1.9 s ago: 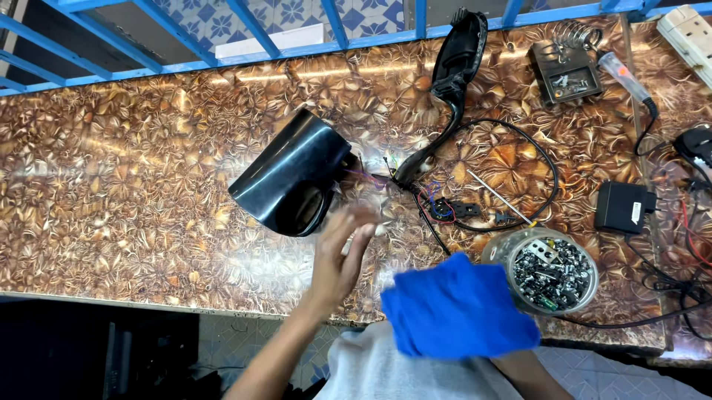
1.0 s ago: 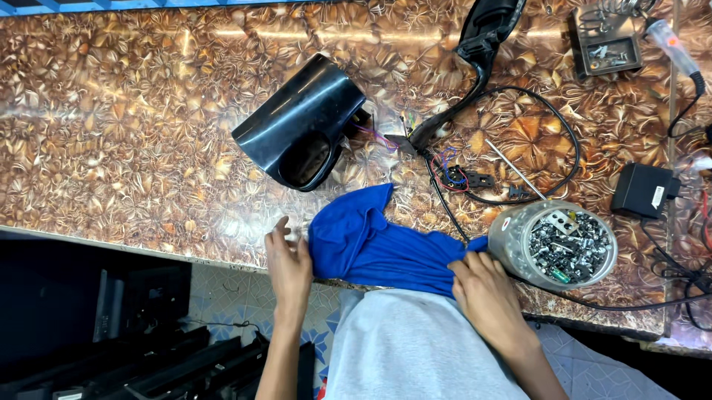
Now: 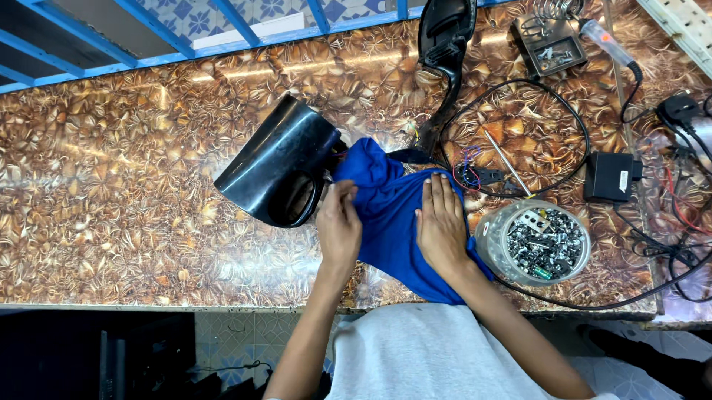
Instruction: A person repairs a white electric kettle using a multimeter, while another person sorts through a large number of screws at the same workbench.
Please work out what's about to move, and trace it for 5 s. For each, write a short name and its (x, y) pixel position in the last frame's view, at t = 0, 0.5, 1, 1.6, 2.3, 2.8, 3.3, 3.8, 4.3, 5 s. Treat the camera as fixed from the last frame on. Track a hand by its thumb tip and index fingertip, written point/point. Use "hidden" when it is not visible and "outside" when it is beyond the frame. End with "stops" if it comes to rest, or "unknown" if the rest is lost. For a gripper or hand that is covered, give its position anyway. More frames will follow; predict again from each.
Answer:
blue cloth: (392, 220) (387, 228) (342, 250) (408, 222) (404, 211) (398, 205) stops
clear plastic jar of screws: (534, 242) (534, 242) (534, 242) (534, 242) (534, 242) (534, 242) (534, 242) (528, 243) (500, 235) (444, 225)
left hand: (346, 196)/(344, 174) (367, 194)/(358, 173) (287, 256)/(267, 244) (393, 196)/(385, 171) (405, 175)/(389, 144) (390, 220)/(369, 178) (418, 233)/(404, 187) (501, 287)/(501, 191) (487, 280)/(471, 194) (426, 239)/(418, 204)
right hand: (417, 212)/(426, 183) (421, 272)/(418, 268) (422, 309)/(417, 306) (420, 284)/(409, 264) (415, 215)/(434, 185) (424, 215)/(437, 187) (527, 329)/(521, 304) (525, 298)/(548, 209) (514, 291)/(524, 194) (433, 229)/(439, 174)

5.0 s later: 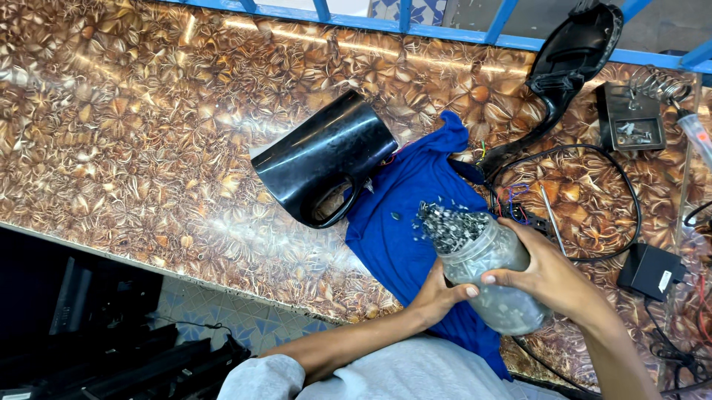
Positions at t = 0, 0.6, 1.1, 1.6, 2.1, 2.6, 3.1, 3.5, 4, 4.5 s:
clear plastic jar of screws: (493, 274) (488, 270) (490, 274) (516, 285) (579, 311) (573, 306) (570, 307) (570, 306) (576, 308) (576, 308)
pile of assorted screws: (448, 224) (430, 217) (427, 214) stops
left hand: (478, 289)/(468, 242) (460, 275)/(463, 242) (462, 280)/(465, 244) (500, 323)/(486, 238) (543, 348)/(567, 263) (420, 207)/(422, 204) (409, 204)/(410, 199) (407, 199)/(410, 198) (409, 210)/(412, 215) (494, 281)/(495, 281)
right hand: (485, 278)/(498, 218) (468, 262)/(489, 210) (471, 268)/(493, 213) (520, 327)/(536, 241) (569, 360)/(618, 284) (566, 358)/(625, 289) (566, 356)/(624, 289) (570, 359)/(627, 291) (633, 374)/(696, 324) (534, 330)/(548, 313)

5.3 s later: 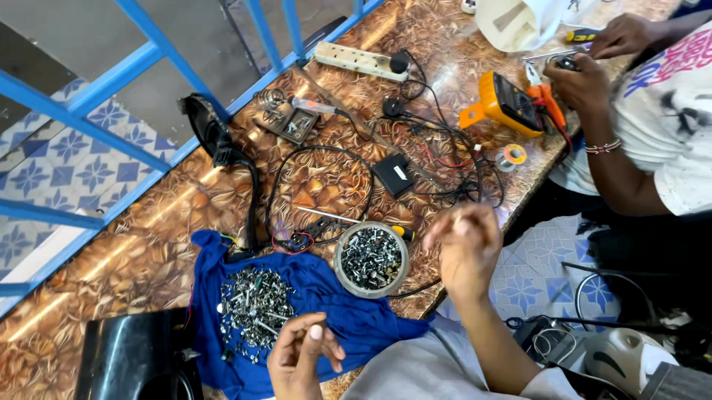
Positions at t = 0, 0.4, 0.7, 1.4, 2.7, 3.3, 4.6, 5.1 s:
left hand: (320, 328)/(325, 318) (298, 330)/(305, 319) (296, 331)/(305, 321) (296, 332)/(305, 321) (265, 377)/(271, 367) outside/(267, 388) (237, 328)/(236, 322) (237, 328)/(234, 315)
right hand: (453, 225)/(454, 222) (491, 167)/(491, 168) (486, 169)/(484, 168) (484, 171)/(482, 170) (379, 180)/(380, 177) (332, 185)/(332, 182) (351, 259)/(349, 258) (348, 257)/(349, 254)

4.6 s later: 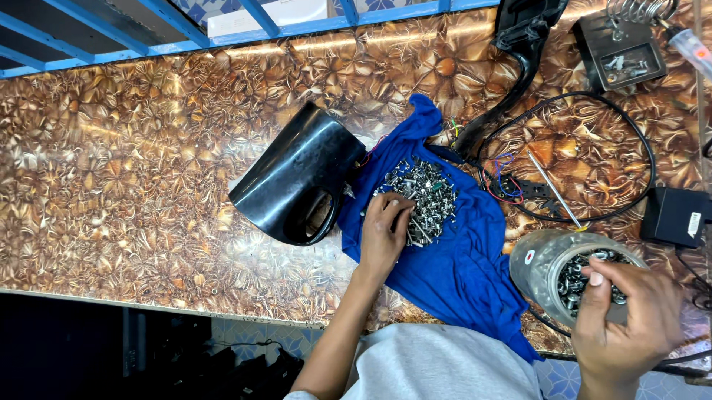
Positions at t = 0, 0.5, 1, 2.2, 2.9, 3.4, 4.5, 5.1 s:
left hand: (410, 208)/(412, 203) (417, 211)/(423, 199) (453, 217)/(437, 180) (419, 220)/(421, 194) (384, 217)/(405, 205) (364, 219)/(384, 208) (402, 221)/(409, 213) (445, 240)/(438, 214)
right hand: (600, 268)/(593, 263) (601, 264)/(598, 259) (602, 262)/(598, 256) (615, 263)/(613, 256) (614, 268)/(607, 263) (613, 271)/(605, 265) (607, 270)/(601, 260) (604, 272)/(602, 262)

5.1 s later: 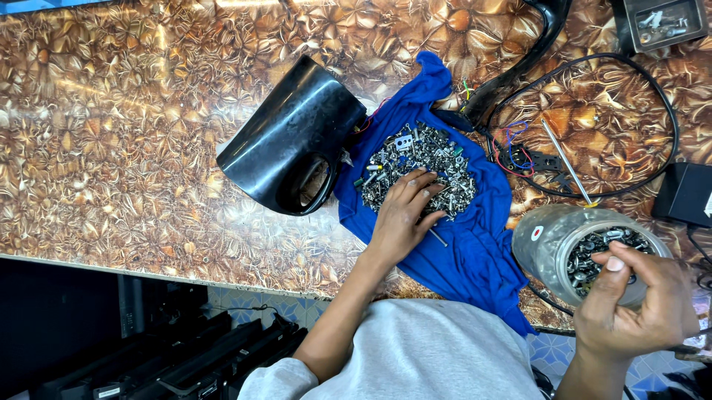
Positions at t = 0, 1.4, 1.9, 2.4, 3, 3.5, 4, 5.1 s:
left hand: (448, 214)/(443, 186) (422, 198)/(431, 183) (427, 227)/(446, 195) (424, 238)/(454, 222) (392, 219)/(392, 210) (369, 206)/(368, 190) (378, 212)/(387, 202) (410, 222)/(408, 206)

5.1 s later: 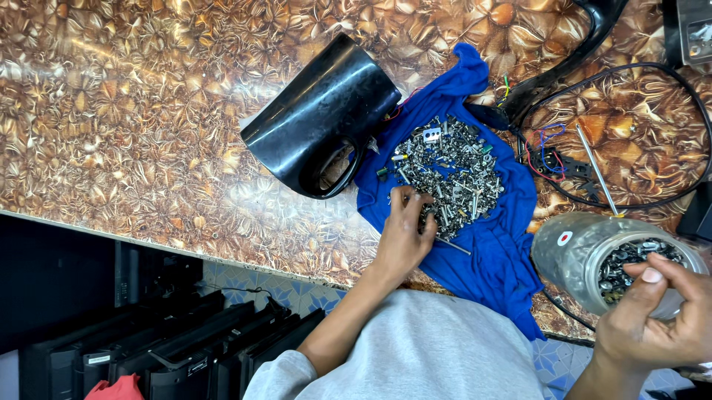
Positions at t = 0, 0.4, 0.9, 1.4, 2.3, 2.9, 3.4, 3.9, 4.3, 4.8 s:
left hand: (432, 215)/(431, 199) (434, 215)/(425, 208) (423, 203)/(424, 194) (402, 191)/(413, 183) (374, 220)/(416, 190) (366, 295)/(367, 283) (365, 284)/(370, 281) (425, 220)/(424, 201) (422, 178)/(422, 171) (437, 180)/(431, 172)
right hand: (666, 265)/(654, 256) (663, 264)/(656, 254) (660, 263)/(655, 253) (661, 263)/(657, 255) (662, 268)/(654, 259) (654, 271)/(633, 273) (654, 265)/(644, 257) stops

